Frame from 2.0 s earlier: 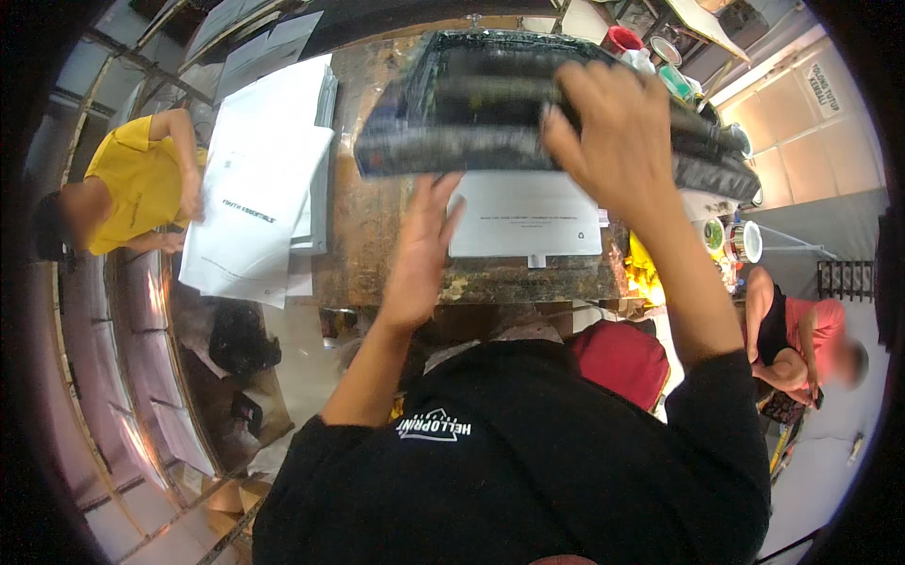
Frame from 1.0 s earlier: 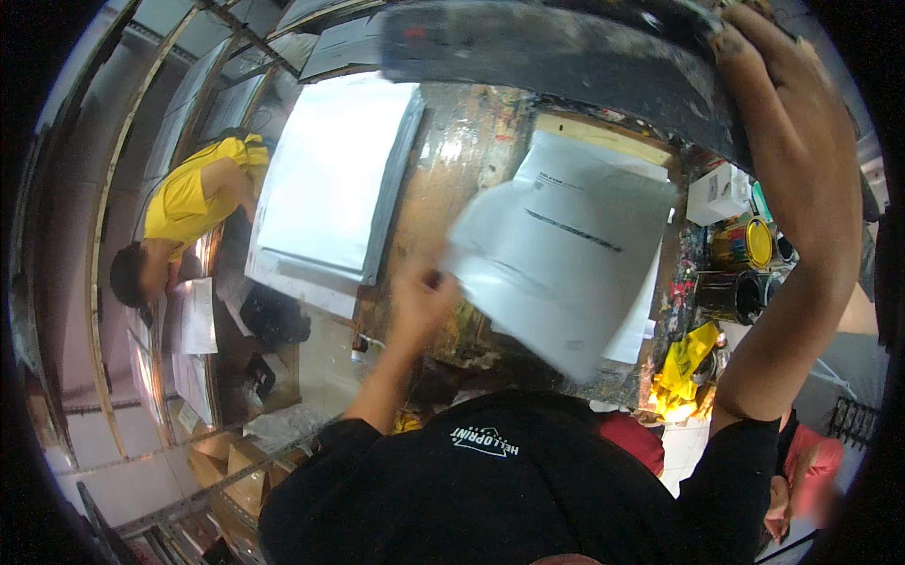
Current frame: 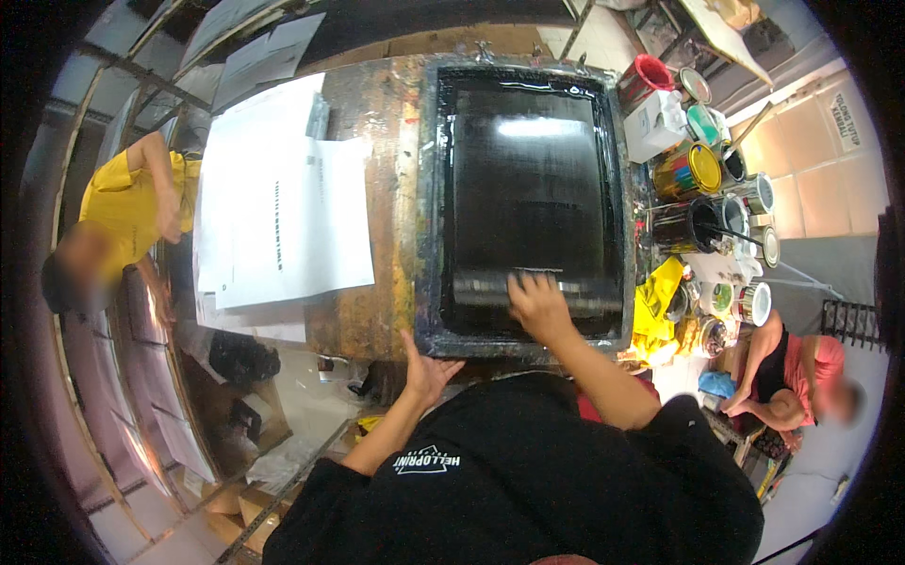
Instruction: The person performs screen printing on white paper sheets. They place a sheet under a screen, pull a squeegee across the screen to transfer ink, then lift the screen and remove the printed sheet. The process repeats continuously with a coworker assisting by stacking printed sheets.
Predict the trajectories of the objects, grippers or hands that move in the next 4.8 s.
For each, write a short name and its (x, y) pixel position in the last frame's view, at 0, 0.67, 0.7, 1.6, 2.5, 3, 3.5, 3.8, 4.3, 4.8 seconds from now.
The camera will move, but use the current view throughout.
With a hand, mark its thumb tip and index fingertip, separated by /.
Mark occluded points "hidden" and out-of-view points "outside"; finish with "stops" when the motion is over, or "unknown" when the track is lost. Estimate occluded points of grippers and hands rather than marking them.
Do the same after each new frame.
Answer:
screen printing frame: (526, 209) (522, 218) (523, 220) (463, 4) (540, 216) (526, 210) (523, 211) (542, 220) (557, 136) outside
squeegee: (534, 290) (530, 173) (534, 199) hidden (603, 246) (531, 251) (525, 110) (556, 297) (667, 94) (589, 256)
white paper sheet: hidden hidden hidden (523, 211) (267, 213) (267, 213) (267, 213) (267, 213) (267, 213) hidden
white paper sheet: hidden hidden hidden hidden (519, 337) hidden hidden hidden (524, 217) (547, 199)
left hand: (402, 326)/(444, 332) (393, 364)/(423, 352) (392, 363)/(426, 349) (525, 328)/(486, 282) (354, 369)/(412, 283) (403, 331)/(440, 336) (389, 362)/(423, 353) (378, 358)/(434, 339) (506, 340)/(475, 292) (489, 276)/(474, 242)
right hand: (511, 304)/(513, 276) (498, 179)/(512, 161) (501, 202)/(516, 182) outside (545, 255)/(574, 216) (507, 267)/(507, 238) (492, 114)/(504, 101) (518, 298)/(536, 273) (614, 86)/(640, 65) unknown

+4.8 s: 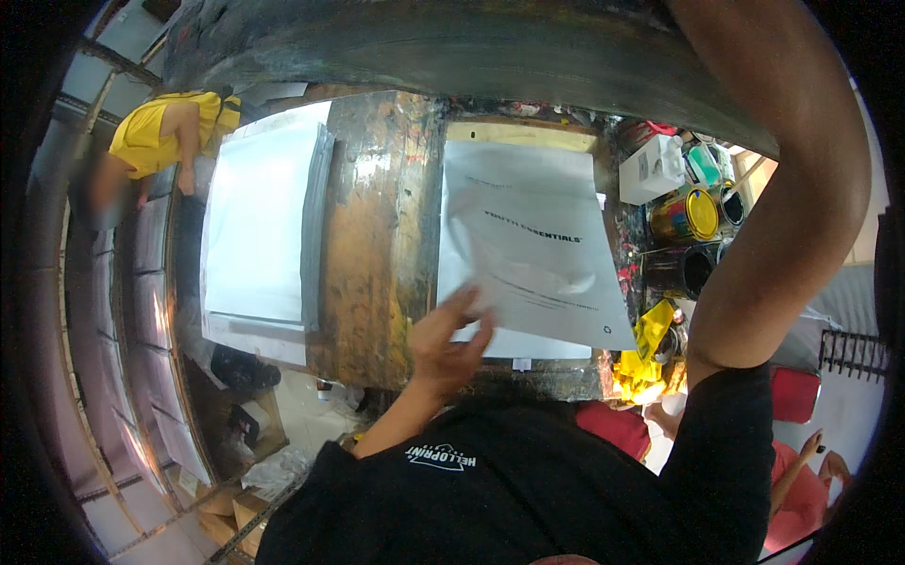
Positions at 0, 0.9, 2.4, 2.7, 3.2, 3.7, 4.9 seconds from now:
screen printing frame: (481, 49) (530, 261) (519, 325) (492, 171) (449, 50) (521, 282) (521, 253)
squeegee: (562, 321) (529, 369) (606, 300) (720, 164) (641, 263) (598, 306) (528, 190)
white paper sheet: (537, 247) (294, 249) hidden hidden hidden hidden hidden
white paper sheet: (516, 345) (516, 345) (516, 345) (519, 256) (494, 250) (259, 270) (259, 270)
left hand: (477, 321)/(463, 290) (387, 362)/(436, 358) (468, 390)/(449, 317) (505, 384)/(470, 334) (397, 312)/(380, 277) (340, 320)/(332, 260) (381, 387)/(413, 377)
right hand: outside/(649, 9) (499, 380)/(508, 360) (554, 298)/(583, 256) (623, 105)/(654, 133) outside (550, 312)/(582, 231) (495, 193)/(509, 179)

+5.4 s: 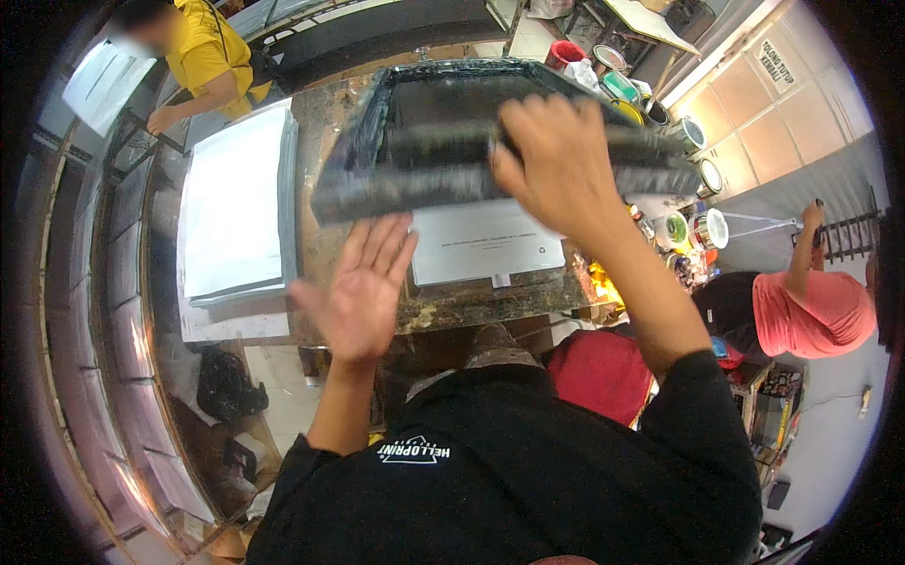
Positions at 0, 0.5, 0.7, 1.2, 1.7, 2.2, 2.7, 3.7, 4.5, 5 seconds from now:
screen printing frame: (488, 141) outside outside (433, 7) (452, 84) (442, 66) (463, 55) (482, 185) (472, 197) (485, 153)
squeegee: (530, 141) hidden hidden hidden (524, 38) (570, 32) (542, 167) (508, 285) (465, 129) (528, 169)
white paper sheet: (488, 240) (474, 174) (474, 132) (488, 135) (302, 218) (248, 218) (248, 218) hidden hidden hidden
white paper sheet: hidden hidden (470, 193) (470, 193) (470, 193) (470, 193) (476, 191) hidden hidden (225, 188)
left hand: (319, 289)/(385, 225) (491, 300)/(445, 261) (483, 231)/(460, 199) (504, 165)/(477, 146) (226, 256)/(220, 233) (426, 285)/(427, 257) (481, 286)/(486, 260) (375, 303)/(416, 306) (373, 328)/(401, 331) (328, 294)/(397, 245)
right hand: (494, 165)/(516, 138) outside outside outside (488, 40)/(505, 13) (476, 20)/(522, 22) outside/(522, 11) (482, 305)/(484, 282) (435, 139)/(445, 127) (493, 190)/(511, 166)

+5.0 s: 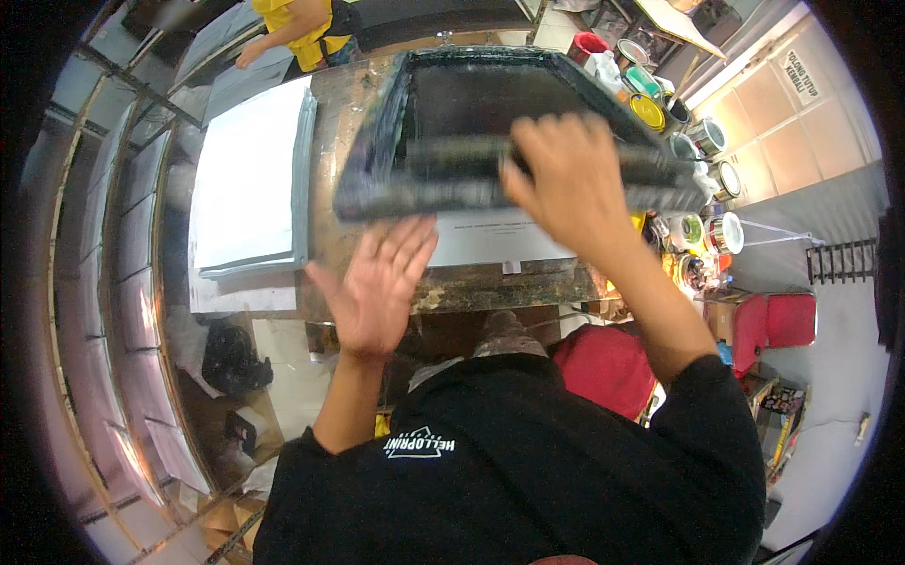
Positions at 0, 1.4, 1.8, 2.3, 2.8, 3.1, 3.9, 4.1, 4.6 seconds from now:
screen printing frame: (502, 134) (480, 76) (491, 165) (492, 188) (498, 168) (505, 132) (474, 80) (466, 67) (445, 36)
squeegee: (544, 153) (549, 42) (519, 273) (482, 83) (519, 231) (544, 148) (540, 63) (538, 42) outside
white paper sheet: hidden (454, 183) (454, 183) (454, 183) (454, 183) (454, 183) (488, 177) (494, 165) (330, 203)
left hand: (334, 267)/(408, 222) (329, 204)/(319, 156) (383, 282)/(431, 290) (376, 307)/(407, 333) (367, 293)/(410, 291) (307, 252)/(394, 207) (496, 307)/(454, 260) (504, 255)/(476, 214) (235, 235)/(228, 207)
right hand: (508, 172)/(528, 149) (518, 51)/(527, 3) (494, 292)/(495, 270) (449, 89)/(461, 85) (485, 231)/(498, 210) (506, 160)/(524, 129) unknown

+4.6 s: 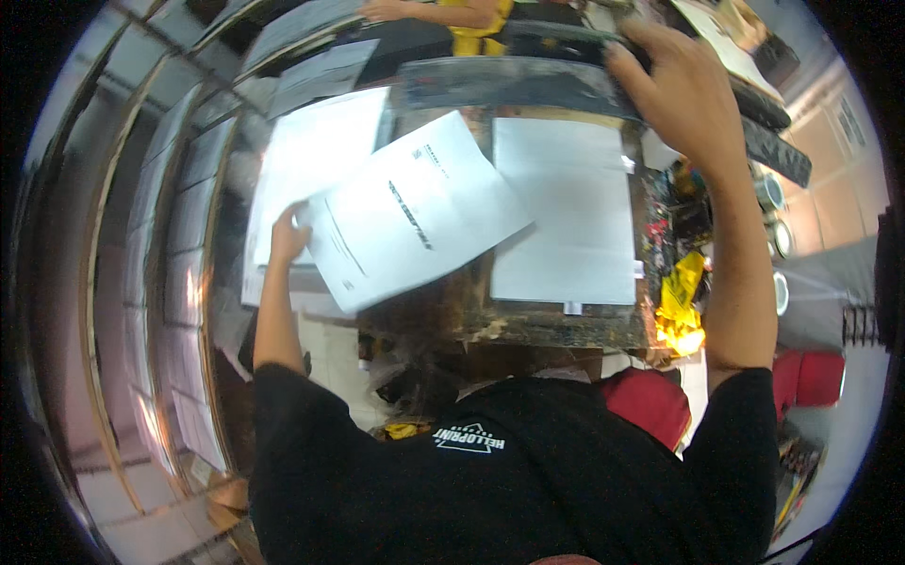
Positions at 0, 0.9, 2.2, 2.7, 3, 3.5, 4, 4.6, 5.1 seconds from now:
screen printing frame: (566, 88) (571, 213) (588, 118) outside (558, 52) (584, 202) (572, 212) (568, 211) (597, 175)
squeegee: (651, 59) (576, 201) (654, 90) (647, 42) (641, 18) (606, 287) (575, 218) (571, 159) (626, 223)
white paper sheet: (410, 212) (376, 136) hidden hidden hidden hidden hidden hidden hidden
white paper sheet: (563, 212) hidden (571, 227) (547, 199) (393, 215) (369, 181) stops
left hand: (311, 226)/(307, 198) (461, 306)/(486, 325) (554, 330)/(519, 283) (469, 254)/(452, 223) (291, 235)/(284, 208) (444, 295)/(497, 294) (458, 307)/(487, 326) (450, 319)/(480, 328) (428, 288)/(497, 255)
right hand: (624, 55)/(631, 25) (553, 212)/(555, 190) (622, 94)/(641, 74) outside (616, 13)/(630, 1) (573, 294)/(583, 271) (554, 230)/(554, 205) (548, 160)/(557, 148) (581, 234)/(600, 209)

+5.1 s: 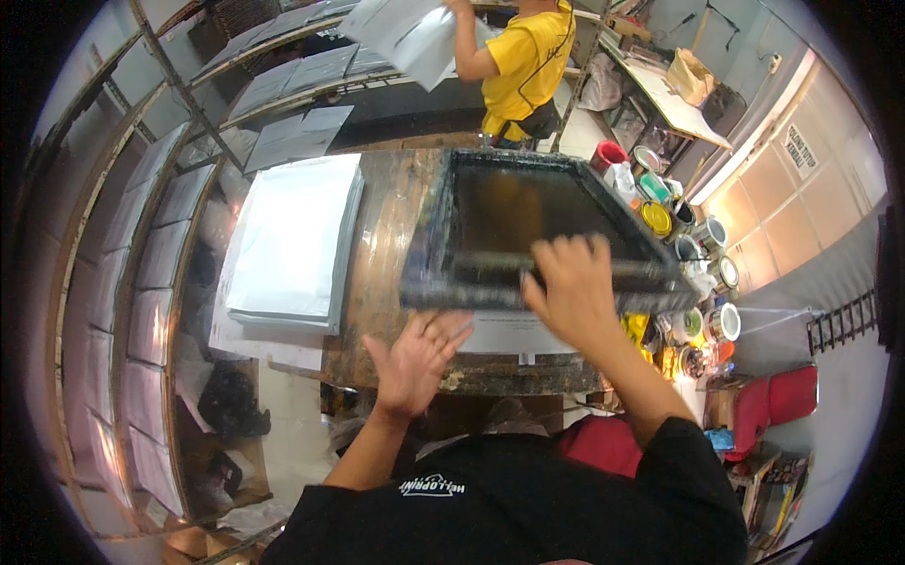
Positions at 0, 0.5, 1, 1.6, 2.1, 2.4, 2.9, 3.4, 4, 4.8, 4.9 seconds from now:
screen printing frame: (534, 229) (510, 133) (491, 82) (514, 215) (520, 271) (516, 274) (515, 273) (532, 236) (513, 128) (512, 146) (524, 152)
squeegee: (563, 268) (565, 97) (571, 52) (574, 225) (529, 355) (518, 230) (516, 217) (560, 259) (566, 91) (560, 107) (569, 122)
white paper sheet: (516, 333) (516, 271) (469, 265) (323, 258) (323, 258) (323, 258) (323, 258) (323, 258) hidden hidden hidden
white paper sheet: hidden hidden (540, 308) (540, 308) (540, 308) (540, 308) (540, 308) (540, 308) (516, 277) (311, 267) (311, 254)
left hand: (386, 336)/(448, 309) (514, 386)/(478, 344) (380, 309)/(370, 279) (413, 303)/(432, 272) (417, 359)/(453, 374) (415, 368)/(446, 383) (408, 379)/(440, 387) (357, 319)/(446, 301) (514, 380)/(477, 340) (240, 277)/(225, 256) (282, 245)/(262, 227)
right hand: (523, 282)/(539, 259) (541, 97)/(559, 94) (537, 56)/(553, 56) (538, 234)/(546, 191) (505, 369)/(505, 343) (495, 240)/(500, 225) (493, 224)/(501, 212) (528, 272)/(544, 253) (542, 86)/(557, 96) (547, 105)/(554, 87) (549, 119)/(556, 88)

